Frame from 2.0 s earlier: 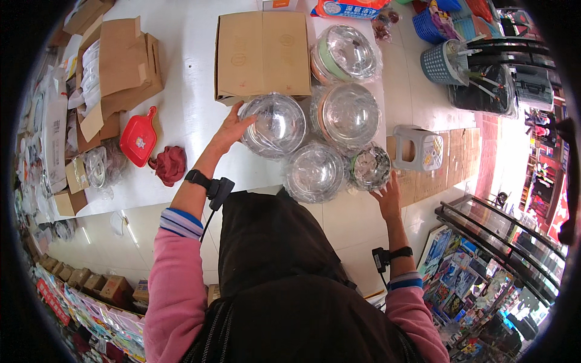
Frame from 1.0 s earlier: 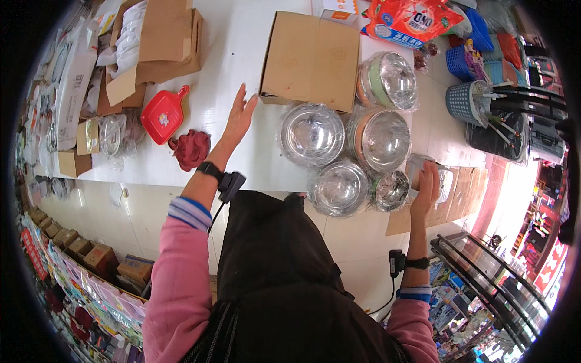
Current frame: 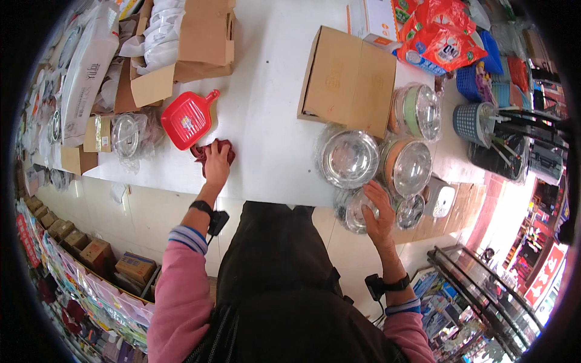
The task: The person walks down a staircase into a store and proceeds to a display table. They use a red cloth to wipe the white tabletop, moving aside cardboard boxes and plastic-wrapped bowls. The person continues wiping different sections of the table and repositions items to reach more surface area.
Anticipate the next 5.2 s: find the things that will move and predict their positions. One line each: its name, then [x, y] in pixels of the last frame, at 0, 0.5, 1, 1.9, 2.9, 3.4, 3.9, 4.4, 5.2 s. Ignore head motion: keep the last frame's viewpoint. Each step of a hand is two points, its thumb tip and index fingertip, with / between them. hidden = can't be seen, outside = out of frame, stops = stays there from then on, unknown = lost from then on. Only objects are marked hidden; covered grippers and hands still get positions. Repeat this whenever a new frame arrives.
dark red cloth: [212, 153] [280, 154] [252, 183] [187, 200] [292, 243] [296, 225] [303, 172] [286, 203] [306, 234]
large stack of plastic-wrapped steel bowls: [350, 159] [350, 159] [350, 159] [350, 159] [350, 159] [350, 159] [349, 156] [316, 171] [310, 191]
left hand: [229, 156]/[229, 144] [294, 168]/[304, 155] [253, 200]/[256, 198] [187, 205]/[196, 199] [156, 196]/[159, 184] [165, 172]/[172, 162] [153, 197]/[156, 190] [164, 184]/[168, 176] [197, 177]/[201, 167]
right hand: [366, 206]/[367, 191] [348, 236]/[349, 224] [357, 259]/[359, 251] [279, 215]/[280, 192] [293, 215]/[294, 204] [331, 199]/[313, 199] [328, 166]/[330, 159] [308, 188]/[310, 183] [319, 209]/[327, 201]

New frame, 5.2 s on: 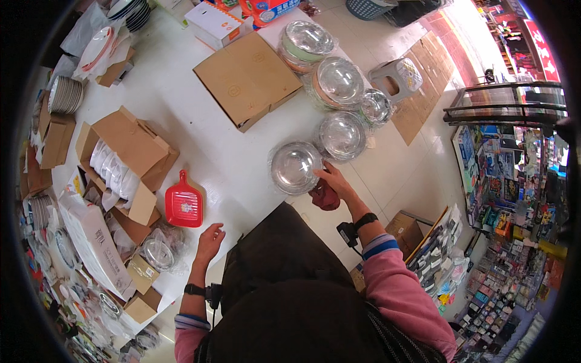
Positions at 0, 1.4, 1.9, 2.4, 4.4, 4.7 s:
dark red cloth: [324, 195] [350, 170] [366, 148] [366, 162] [202, 159] [243, 155]
left hand: [224, 233]/[221, 224] [256, 166]/[265, 169] [253, 158]/[258, 162] [256, 160]/[252, 157] [206, 181]/[208, 161] [256, 166]/[257, 159]
right hand: [316, 171]/[319, 161] [355, 145]/[348, 144] [372, 127]/[369, 125] [371, 147]/[367, 141] [332, 199]/[327, 194] [328, 198]/[324, 194]

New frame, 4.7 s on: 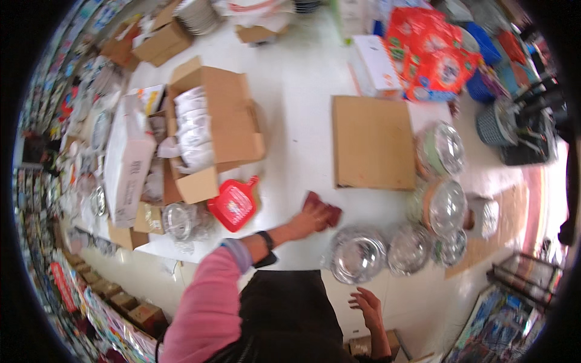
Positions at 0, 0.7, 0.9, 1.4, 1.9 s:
dark red cloth: [321, 211] [289, 132] stops
closed brown cardboard box: [354, 142] [354, 142] [353, 144] [351, 160] [351, 166]
left hand: [322, 224]/[327, 219] [340, 114]/[333, 95] [357, 111]/[349, 93] [356, 130]/[349, 109] [363, 131]/[359, 107]
right hand: [359, 296]/[357, 288] [362, 297]/[356, 290] [380, 279]/[374, 269] [385, 264]/[381, 250] [397, 239]/[402, 220]

